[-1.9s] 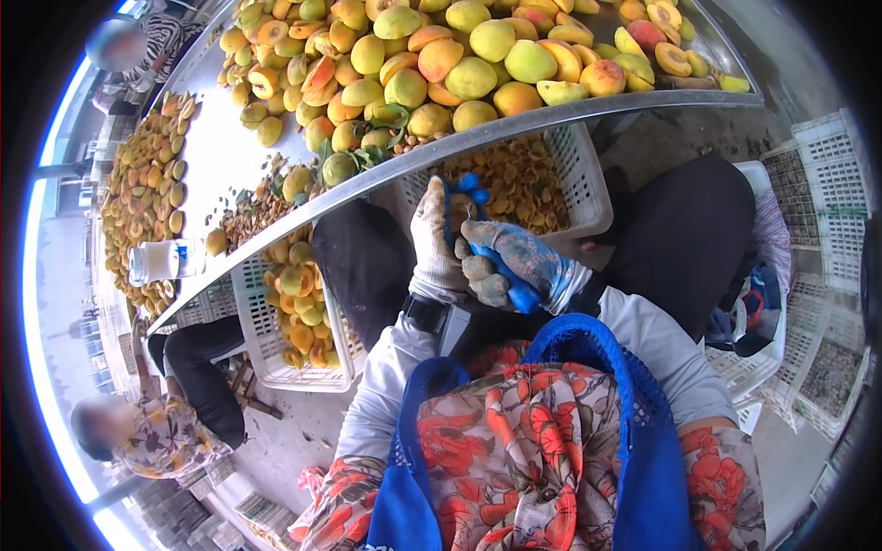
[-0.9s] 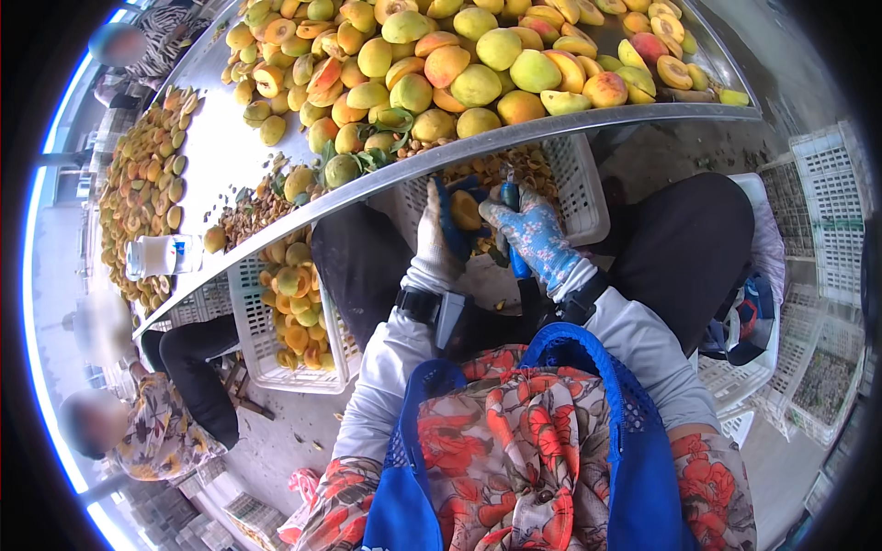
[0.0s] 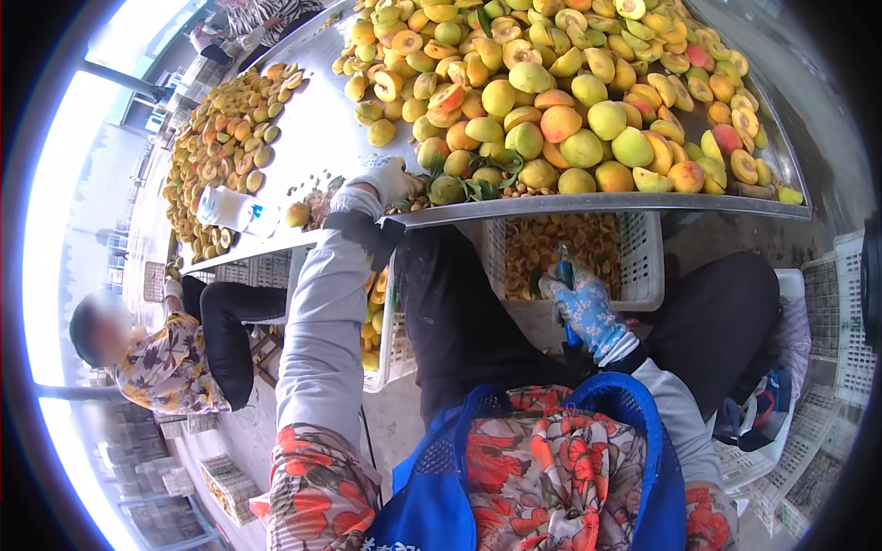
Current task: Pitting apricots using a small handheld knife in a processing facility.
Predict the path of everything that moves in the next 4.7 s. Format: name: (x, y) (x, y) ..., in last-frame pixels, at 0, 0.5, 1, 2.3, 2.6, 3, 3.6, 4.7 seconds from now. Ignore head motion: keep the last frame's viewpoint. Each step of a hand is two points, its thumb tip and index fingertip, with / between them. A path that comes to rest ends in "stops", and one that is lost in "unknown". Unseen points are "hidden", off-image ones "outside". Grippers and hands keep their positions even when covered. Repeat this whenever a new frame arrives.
blue-handled pitting knife: (566, 285) (564, 280) (531, 291) (532, 297) (541, 293) (561, 326) (577, 328) (596, 265)
yellow apricot half: (405, 187) (399, 195) (505, 273) (527, 269) (533, 263) (537, 267) (556, 263) hidden
left hand: (421, 181)/(401, 177) (404, 188)/(412, 170) (492, 243)/(527, 246) (514, 249)/(530, 242) (525, 252)/(535, 245) (525, 248)/(538, 252) (545, 250)/(562, 248) (406, 150)/(391, 137)
right hand: (543, 281)/(551, 278) (545, 277)/(551, 275) (517, 301)/(533, 283) (520, 301)/(527, 286) (522, 293)/(521, 283) (527, 297)/(522, 304) (547, 283)/(544, 307) (587, 276)/(595, 269)

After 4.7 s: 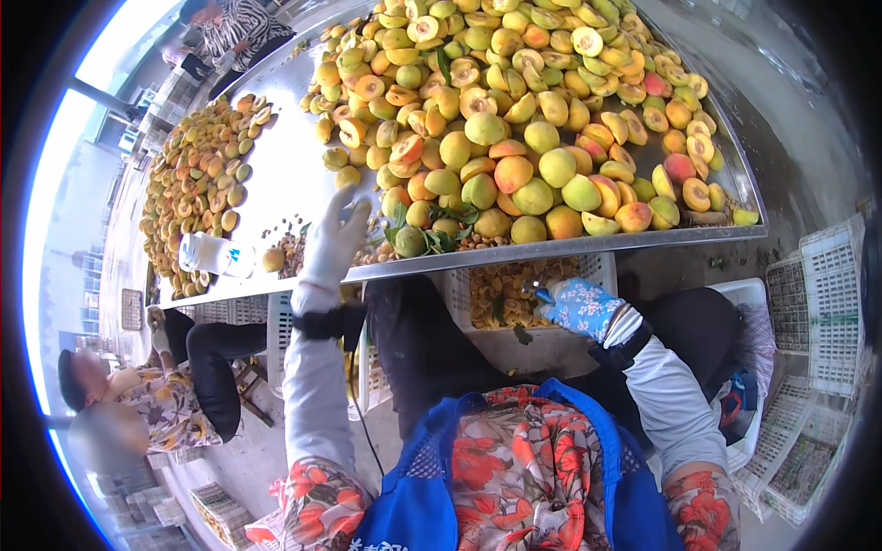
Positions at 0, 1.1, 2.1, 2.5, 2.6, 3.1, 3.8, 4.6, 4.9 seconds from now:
blue-handled pitting knife: (547, 298) (506, 296) (508, 333) (544, 326) (537, 314) (521, 296) (514, 314) (489, 315) (490, 317)
orange apricot half: hidden (469, 261) (467, 271) (443, 293) (395, 306) hidden hidden hidden hidden
yellow apricot half: hidden hidden hidden hidden hidden (392, 214) (478, 298) stops
left hand: (363, 206)/(349, 191) (461, 249)/(457, 221) (454, 253)/(478, 236) (410, 268)/(438, 251) (372, 283)/(394, 266) (393, 220)/(376, 206) (483, 296)/(469, 257) (449, 265)/(485, 268) (453, 266)/(486, 270)
right hand: (538, 310)/(547, 301) (481, 271)/(477, 253) (478, 302)/(477, 322) (522, 307)/(511, 329) (519, 314)/(517, 314) (514, 307)/(521, 289) (491, 301)/(487, 285) (476, 327)/(487, 308) (474, 326)/(478, 314)

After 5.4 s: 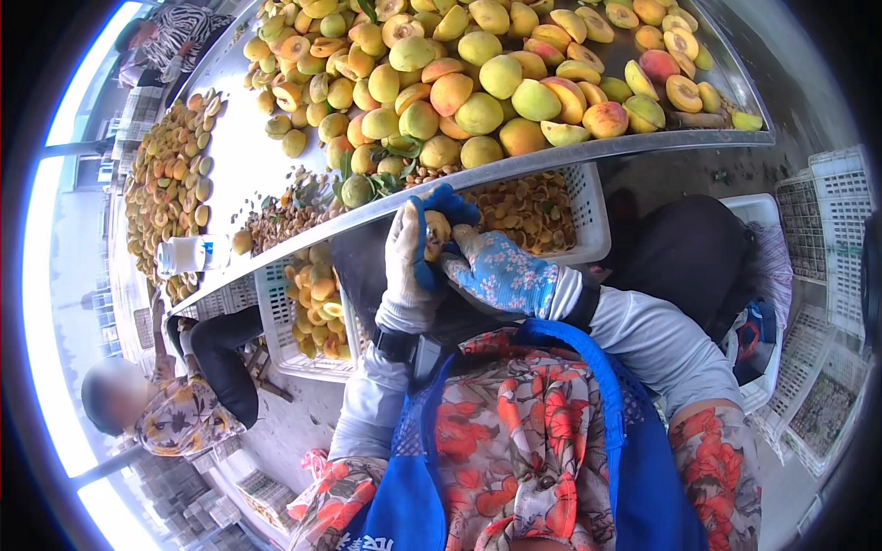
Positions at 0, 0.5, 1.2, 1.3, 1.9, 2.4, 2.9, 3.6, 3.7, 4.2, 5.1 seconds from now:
blue-handled pitting knife: (455, 252) (474, 287) (455, 259) (453, 258) (479, 290) (491, 287) (494, 291) (503, 236) (494, 240) (487, 225) (444, 246)
orange apricot half: hidden hidden hidden hidden hidden hidden hidden hidden hidden (337, 146) (419, 229)
left hand: (403, 205)/(445, 200) (410, 204)/(439, 200) (423, 188)/(463, 210) (412, 186)/(460, 207) (415, 199)/(452, 210) (421, 202)/(457, 211) (412, 198)/(445, 205) (305, 238)/(285, 217) (338, 182)/(320, 151) (326, 140)/(337, 118) (379, 204)/(425, 188)
right hand: (442, 261)/(445, 248) (433, 259)/(436, 269) (444, 267)/(455, 250) (446, 266)/(459, 250) (436, 264)/(443, 266) (448, 253)/(453, 280) (463, 253)/(464, 267) (493, 249)/(504, 231) (485, 250)/(497, 233) (469, 238)/(477, 225) (435, 264)/(448, 238)

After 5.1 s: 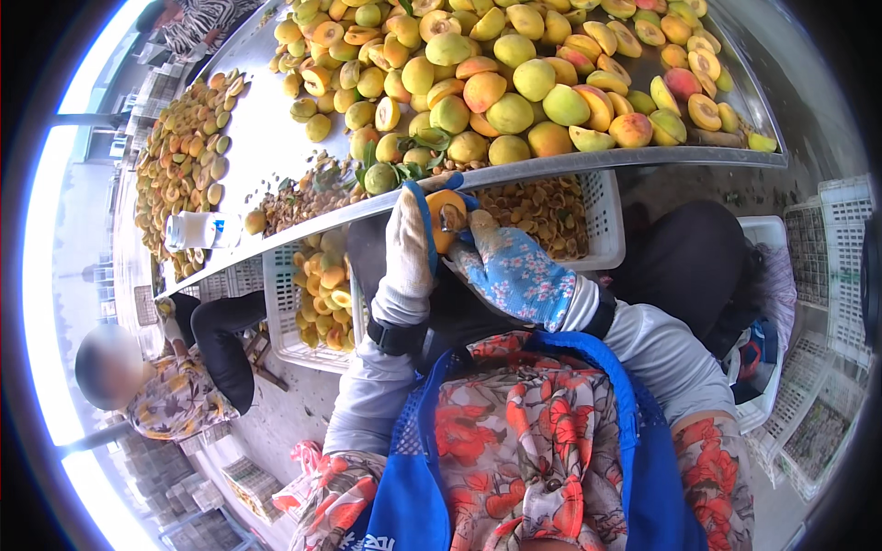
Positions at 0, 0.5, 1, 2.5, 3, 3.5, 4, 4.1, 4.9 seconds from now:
blue-handled pitting knife: (466, 240) (464, 244) (506, 290) (524, 229) (508, 215) (469, 250) (473, 254) (473, 254) (504, 300)
pale yellow apricot half: (387, 113) (387, 113) (387, 113) (387, 113) (394, 136) (445, 236) (456, 236) (457, 234) (464, 231)
left hand: (407, 190)/(452, 180) (417, 197)/(451, 178) (431, 208)/(458, 189) (315, 211)/(297, 196) (396, 138)/(394, 126) (432, 204)/(464, 203) (428, 209)/(466, 204) (431, 209)/(467, 202) (448, 212)/(477, 206)
right hand: (456, 256)/(470, 232) (452, 257)/(452, 248) (459, 250)/(463, 275) (503, 225)/(510, 236) (487, 222)/(494, 219) (461, 269)/(477, 244) (460, 273)/(475, 254) (460, 269)/(473, 251) (467, 264)/(468, 279)

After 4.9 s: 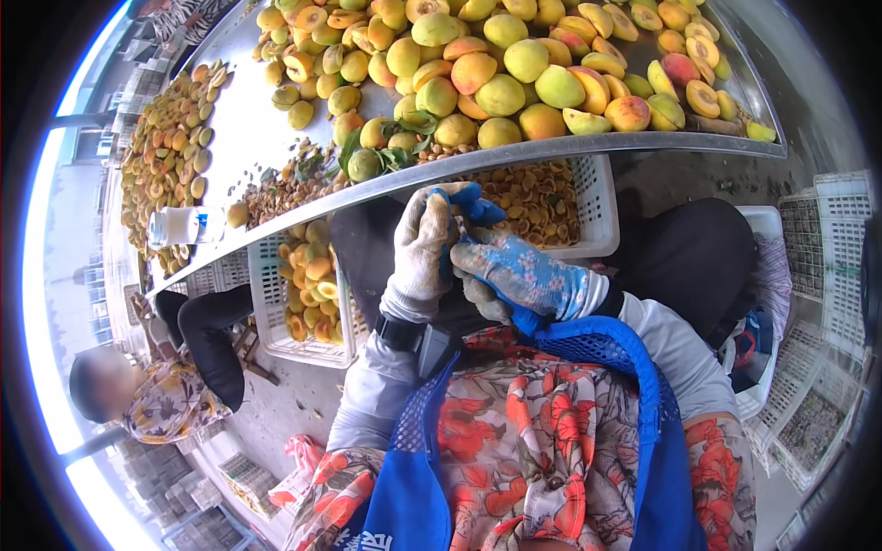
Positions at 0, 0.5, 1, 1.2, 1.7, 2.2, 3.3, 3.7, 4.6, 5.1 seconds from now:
blue-handled pitting knife: (496, 289) (521, 264) (528, 212) (487, 129) (403, 107) (404, 116) (390, 142) (429, 80) (509, 190) (532, 202)
yellow-green apricot half: (376, 134) (376, 134) (376, 134) (376, 134) (376, 134) (376, 134) (376, 134) (376, 134) (376, 134) (392, 124)
bunch of green leaves: (398, 157) (398, 157) (398, 157) (398, 157) (398, 157) (398, 157) (416, 128) (423, 117) (497, 216) (485, 225)
left hand: (435, 197)/(465, 191) (407, 184)/(455, 179) (289, 273)/(273, 260) (296, 219)/(277, 202) (312, 162)/(308, 141) (363, 153)/(365, 126) (461, 239)/(468, 208) (451, 245)/(453, 218) (451, 258)/(460, 229) (386, 142)/(395, 112)
right hand: (456, 253)/(457, 268) (502, 227)/(492, 257) (516, 232)/(520, 207) (471, 163)/(471, 130) (404, 127)/(407, 107) (412, 133)/(398, 113) (399, 154)/(399, 137) (428, 108)/(432, 91) (514, 208)/(498, 180) (537, 221)/(529, 193)

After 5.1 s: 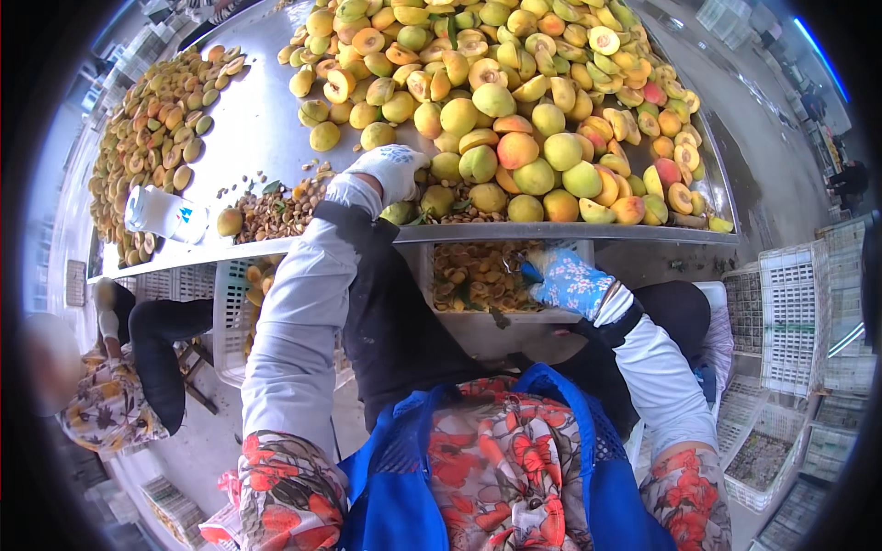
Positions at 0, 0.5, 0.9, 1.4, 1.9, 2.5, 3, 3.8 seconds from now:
blue-handled pitting knife: (531, 271) (530, 266) (480, 269) (477, 283) (522, 316) (559, 313) (546, 255) (518, 259)
yellow-green apricot half: (418, 174) (405, 187) (452, 247) (467, 254) (488, 255) (528, 250) hidden hidden
left hand: (411, 190)/(422, 163) (372, 158)/(425, 160) (425, 211)/(465, 217) (439, 226)/(471, 219) (461, 222)/(493, 223) (504, 212)/(534, 222) (513, 230)/(523, 228) (482, 240)/(506, 247)
right hand: (534, 288)/(529, 263) (527, 288)/(523, 253) (474, 287)/(483, 266) (469, 293)/(470, 268) (499, 278)/(494, 310) (555, 281)/(537, 306) (524, 274)/(540, 238) (499, 279)/(508, 251)

